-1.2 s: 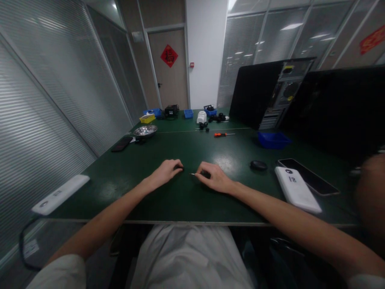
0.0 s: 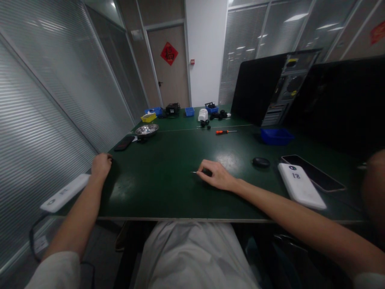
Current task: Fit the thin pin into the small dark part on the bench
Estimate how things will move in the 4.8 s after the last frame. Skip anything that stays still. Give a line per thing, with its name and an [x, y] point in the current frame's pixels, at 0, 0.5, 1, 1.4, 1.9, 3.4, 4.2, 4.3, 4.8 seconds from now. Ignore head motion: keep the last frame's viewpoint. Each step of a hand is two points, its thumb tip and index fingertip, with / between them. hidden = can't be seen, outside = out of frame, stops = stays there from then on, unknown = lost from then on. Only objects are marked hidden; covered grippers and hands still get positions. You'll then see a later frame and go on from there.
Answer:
small dark part: [111, 160] [111, 160] [110, 160] [112, 160] [188, 172] [195, 176] [192, 173] [195, 175] [184, 169]
left hand: [112, 160]/[112, 158] [112, 160]/[111, 159] [111, 159]/[108, 160] [111, 159]/[108, 161] [184, 171]/[185, 171] [194, 177]/[196, 176] [191, 170]/[194, 170] [193, 175]/[196, 172] [183, 171]/[185, 168]

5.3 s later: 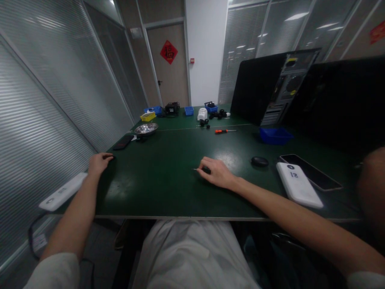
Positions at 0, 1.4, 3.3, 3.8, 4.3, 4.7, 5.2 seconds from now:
small dark part: [112, 157] [111, 158] [111, 158] [111, 159] [123, 154] [193, 171] [193, 171]
left hand: [114, 158]/[113, 155] [109, 159]/[111, 157] [111, 159]/[114, 159] [111, 158]/[112, 159] [124, 155]/[124, 155] [190, 172]/[190, 173] [192, 172]/[194, 168]

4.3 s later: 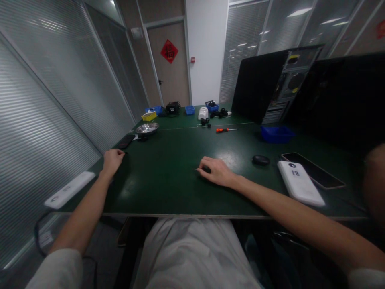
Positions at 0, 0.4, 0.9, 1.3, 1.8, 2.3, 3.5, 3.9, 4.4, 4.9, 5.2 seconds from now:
small dark part: [125, 153] [193, 170] [194, 169] [194, 169] [195, 172] [195, 172] [193, 169] [193, 170] [141, 152] [113, 157] [113, 157]
left hand: [126, 154]/[126, 155] [191, 170]/[191, 171] [193, 171]/[195, 167] [192, 171]/[195, 169] [193, 173]/[196, 171] [193, 173]/[196, 171] [191, 167]/[196, 168] [193, 173]/[196, 170] [141, 154]/[143, 151] [113, 157]/[113, 155] [113, 157]/[113, 154]

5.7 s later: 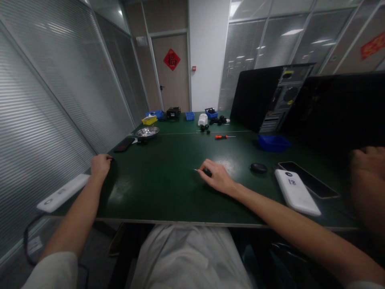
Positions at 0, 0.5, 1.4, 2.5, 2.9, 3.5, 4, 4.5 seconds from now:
small dark part: [112, 159] [112, 159] [113, 159] [193, 174] stops
left hand: [112, 161]/[112, 158] [113, 160]/[113, 158] [113, 160]/[112, 160] [192, 177]/[194, 171] [193, 177]/[195, 175] [193, 178]/[195, 176] [195, 178]/[198, 177] [194, 172]/[196, 174]

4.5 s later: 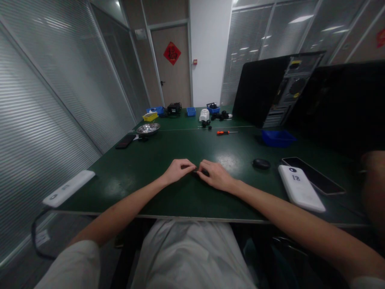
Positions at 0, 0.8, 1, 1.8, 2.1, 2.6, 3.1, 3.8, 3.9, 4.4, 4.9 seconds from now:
small dark part: [196, 171] [196, 174] [195, 171] [119, 155] [116, 155] [116, 156] [116, 157] [191, 170] [197, 174] [195, 172] [195, 171]
left hand: [195, 168]/[197, 170] [195, 175]/[198, 173] [194, 173]/[198, 170] [119, 157]/[119, 154] [118, 156]/[117, 154] [116, 156]/[115, 156] [117, 156]/[114, 158] [189, 170]/[188, 169] [196, 175]/[194, 173] [194, 174]/[196, 171] [193, 172]/[195, 170]

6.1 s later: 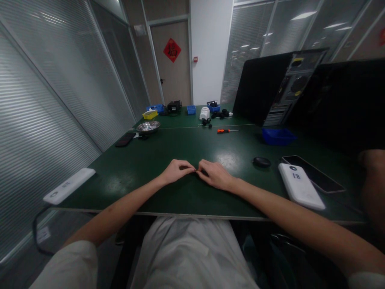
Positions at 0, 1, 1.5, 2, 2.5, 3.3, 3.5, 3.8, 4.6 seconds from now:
small dark part: [196, 172] [195, 171] [125, 153] [112, 155] [113, 155] [112, 154] [113, 154] [164, 157] [195, 170]
left hand: [194, 170]/[196, 171] [193, 172]/[197, 169] [126, 153]/[129, 151] [112, 154]/[112, 152] [113, 155]/[113, 152] [113, 155]/[112, 154] [114, 155]/[113, 155] [162, 157]/[163, 157] [193, 171]/[195, 170]

